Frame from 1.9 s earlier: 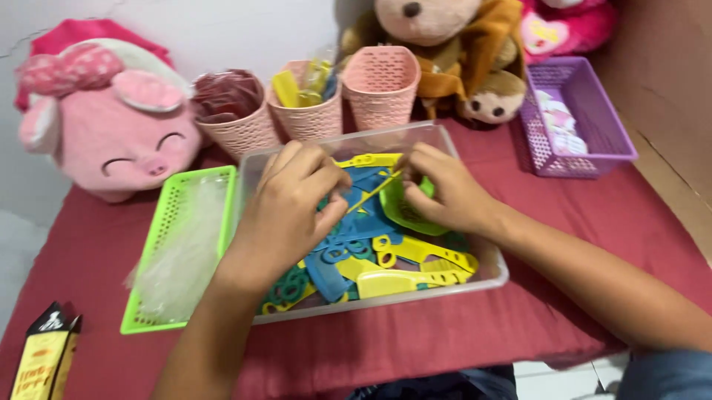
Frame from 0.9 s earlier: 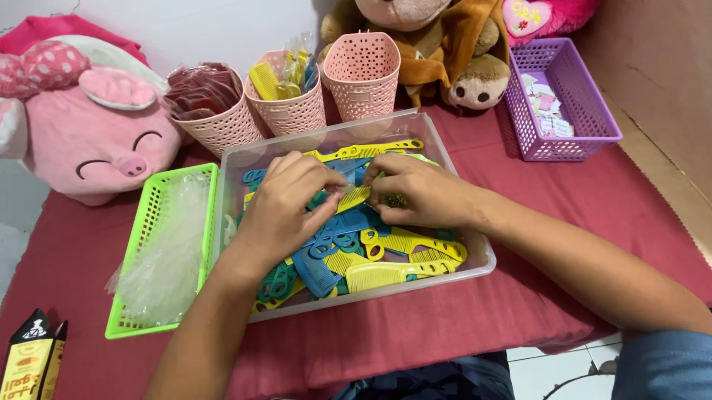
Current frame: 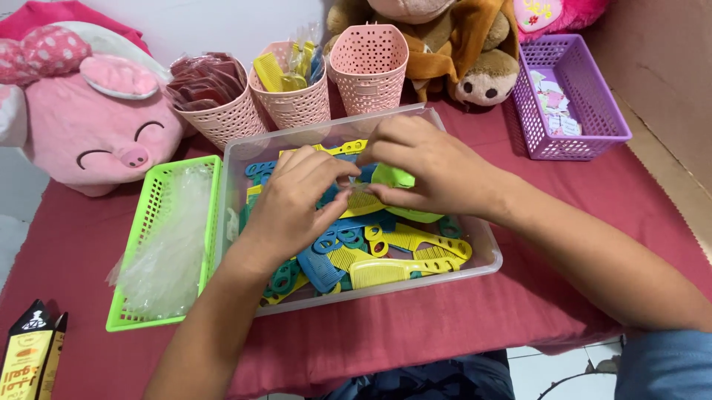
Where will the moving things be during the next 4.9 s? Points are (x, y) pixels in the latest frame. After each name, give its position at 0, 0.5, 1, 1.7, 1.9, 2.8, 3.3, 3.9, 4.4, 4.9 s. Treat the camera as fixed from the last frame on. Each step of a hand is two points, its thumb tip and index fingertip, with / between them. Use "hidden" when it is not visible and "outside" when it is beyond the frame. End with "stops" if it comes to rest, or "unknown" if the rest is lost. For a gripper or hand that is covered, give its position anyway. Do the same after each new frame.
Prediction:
clear plastic sleeve: (358, 191) (344, 179) (341, 183) (325, 222) (323, 226) (366, 223) (360, 218) (364, 279) (311, 280) (334, 196)
left hand: (346, 188)/(357, 174) (332, 176)/(337, 173) (341, 180)/(337, 176) (340, 183)/(335, 184) (339, 186)/(336, 182) (344, 181)/(346, 174) (336, 178)/(331, 176) (335, 207)/(331, 200) (342, 219)/(342, 169) (340, 210)/(349, 158)
right hand: (368, 186)/(370, 168) (362, 167)/(356, 167) (354, 169)/(350, 167) (348, 181)/(350, 158) (350, 174)/(352, 170) (344, 173)/(342, 175) (355, 161)/(353, 169) (342, 200)/(343, 203) (349, 190)/(358, 192) (369, 170)/(364, 168)

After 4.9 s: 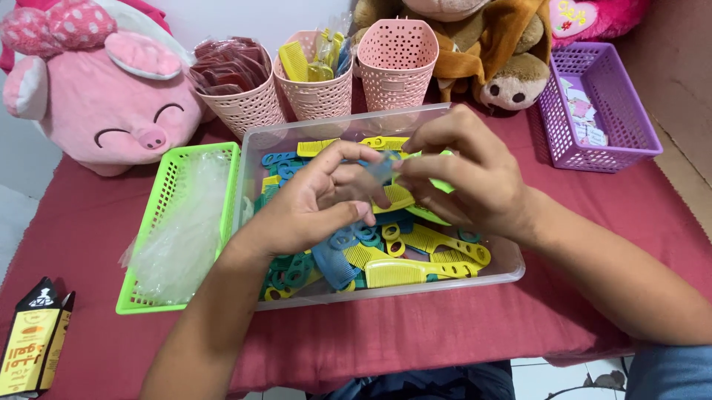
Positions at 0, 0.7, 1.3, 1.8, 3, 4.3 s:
yellow plastic comb: (392, 199) (366, 206) (454, 134) (469, 137) (392, 177) (350, 193)
clear plastic sleeve: (362, 194) (326, 202) (339, 177) (346, 181) (362, 192) (352, 193)
left hand: (366, 209)/(380, 156) (332, 167)/(332, 150) (354, 175)/(359, 165) (362, 184)/(363, 177) (381, 200)/(374, 192) (373, 195)/(379, 189)
right hand: (404, 170)/(400, 168) (389, 218)/(392, 198) (477, 129)/(482, 124) (492, 118)/(501, 121) (410, 174)/(408, 162) (390, 192)/(377, 184)

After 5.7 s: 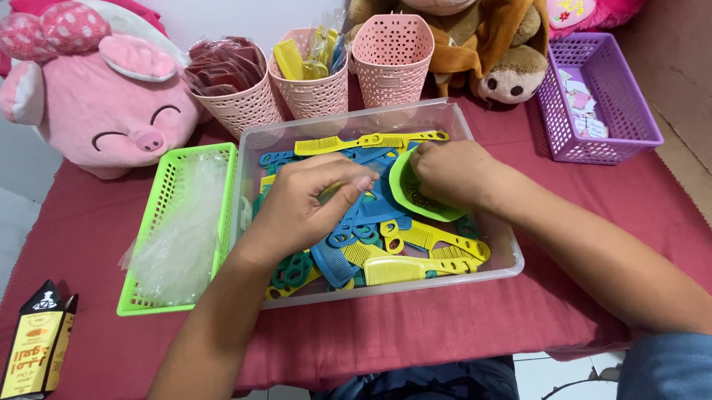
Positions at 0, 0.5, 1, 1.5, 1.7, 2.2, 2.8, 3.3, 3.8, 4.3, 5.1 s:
yellow plastic comb: (329, 192) (327, 189) (326, 188) (348, 203) (355, 203) (349, 201) (344, 204) (347, 196) (331, 191) (320, 187) (326, 198)
clear plastic sleeve: (354, 178) (358, 172) (358, 172) (354, 198) (362, 197) (358, 191) (363, 183) (368, 176) (345, 177) (330, 178) (341, 179)
left hand: (365, 176)/(382, 178) (358, 170)/(371, 180) (357, 176)/(363, 181) (377, 198)/(378, 193) (386, 208)/(378, 176) (373, 197)/(372, 185) (358, 177)/(360, 175) (366, 192)/(365, 178) unknown
right hand: (426, 179)/(423, 167) (413, 197)/(409, 183) (403, 163)/(397, 170) (375, 184)/(389, 194) (376, 176)/(389, 193) (379, 180)/(387, 183) (401, 154)/(424, 191) (399, 181)/(404, 183) (613, 31)/(613, 35) (552, 101)/(551, 88) (585, 77)/(561, 70)

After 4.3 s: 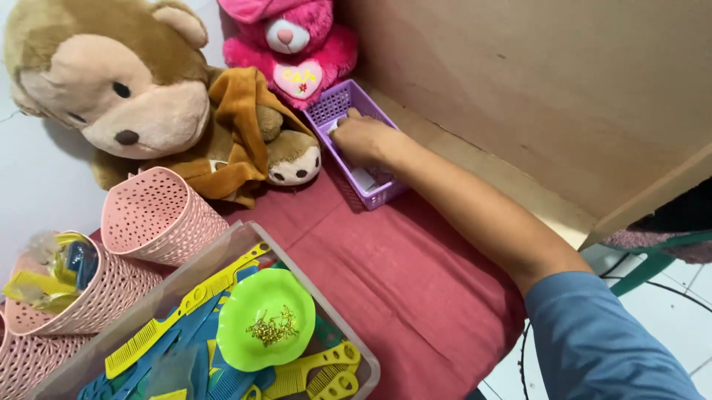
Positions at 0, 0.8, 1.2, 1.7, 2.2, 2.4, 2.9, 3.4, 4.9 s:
yellow plastic comb: (169, 396) outside outside outside outside outside outside outside outside
clear plastic sleeve: (176, 374) (172, 392) (171, 397) outside outside outside outside outside outside
small printed paper label: hidden (334, 143) (307, 138) outside (79, 392) (86, 396) (114, 387) (139, 370) (140, 357)
left hand: (187, 370)/(179, 369) outside outside outside outside outside outside outside outside
right hand: (346, 158)/(340, 147) (350, 139)/(330, 140) (313, 128)/(295, 125) outside (81, 375)/(72, 363) (88, 383)/(86, 368) (112, 373)/(103, 372) (136, 353)/(122, 355) (124, 336)/(99, 352)

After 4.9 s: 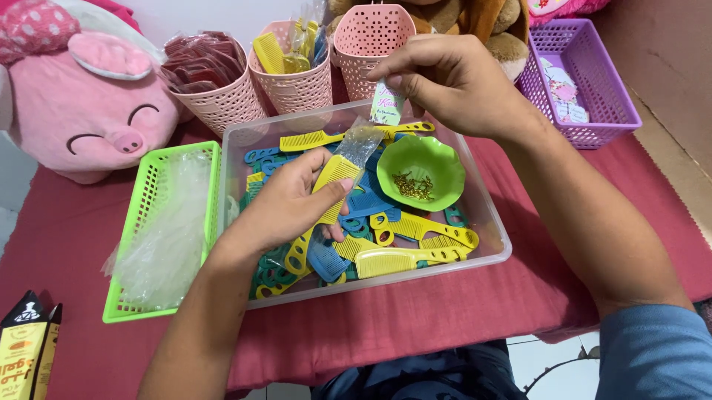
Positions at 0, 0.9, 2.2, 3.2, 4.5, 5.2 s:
clear plastic sleeve: (344, 169) (340, 173) (338, 172) (336, 169) (336, 172) (336, 189)
small printed paper label: (387, 103) (363, 127) (359, 149) (343, 167) hidden hidden
left hand: (351, 181)/(346, 182) (350, 181)/(346, 181) (353, 183)/(343, 184) (351, 175)/(351, 166) (355, 184)/(345, 186) (339, 180)/(346, 171)
right hand: (389, 78)/(370, 79) (364, 104)/(362, 97) (365, 141)/(339, 112) (351, 142)/(331, 99) (351, 182)/(326, 142) (343, 177)/(339, 167)

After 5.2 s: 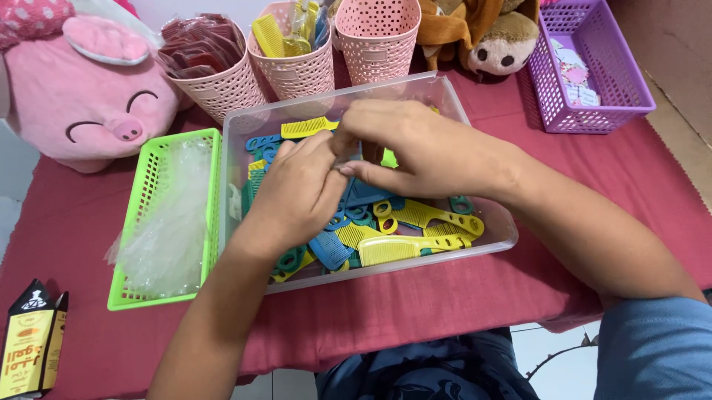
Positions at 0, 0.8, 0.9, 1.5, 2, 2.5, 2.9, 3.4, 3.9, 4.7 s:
yellow plastic comb: (331, 191) (339, 207) (330, 201) (330, 195) (359, 197) (377, 199) (395, 204) (413, 221) (410, 215) (409, 215)
clear plastic sleeve: (340, 176) (340, 196) (335, 189) (330, 195) (359, 197) (374, 194) (390, 201) (407, 220) (404, 213) (403, 212)
small printed paper label: hidden (339, 205) (333, 203) (316, 230) (370, 233) (401, 231) (419, 220) (442, 233) (438, 224) (433, 226)
left hand: (343, 167)/(350, 158) (347, 159)/(363, 169) (347, 160)/(362, 160) (324, 148)/(355, 163) (335, 148)/(328, 133) (344, 154)/(351, 141) (347, 171)/(337, 177) (348, 214)/(355, 206) (357, 203)/(368, 194) (352, 189)/(355, 191)
right hand: (347, 164)/(343, 153) (362, 127)/(342, 132) (367, 124)/(340, 133) (352, 148)/(343, 150) (347, 144)/(343, 146) (344, 139)/(338, 121) (368, 108)/(356, 108) (416, 152)/(414, 144) (410, 148)/(409, 149) (405, 160)/(411, 157)

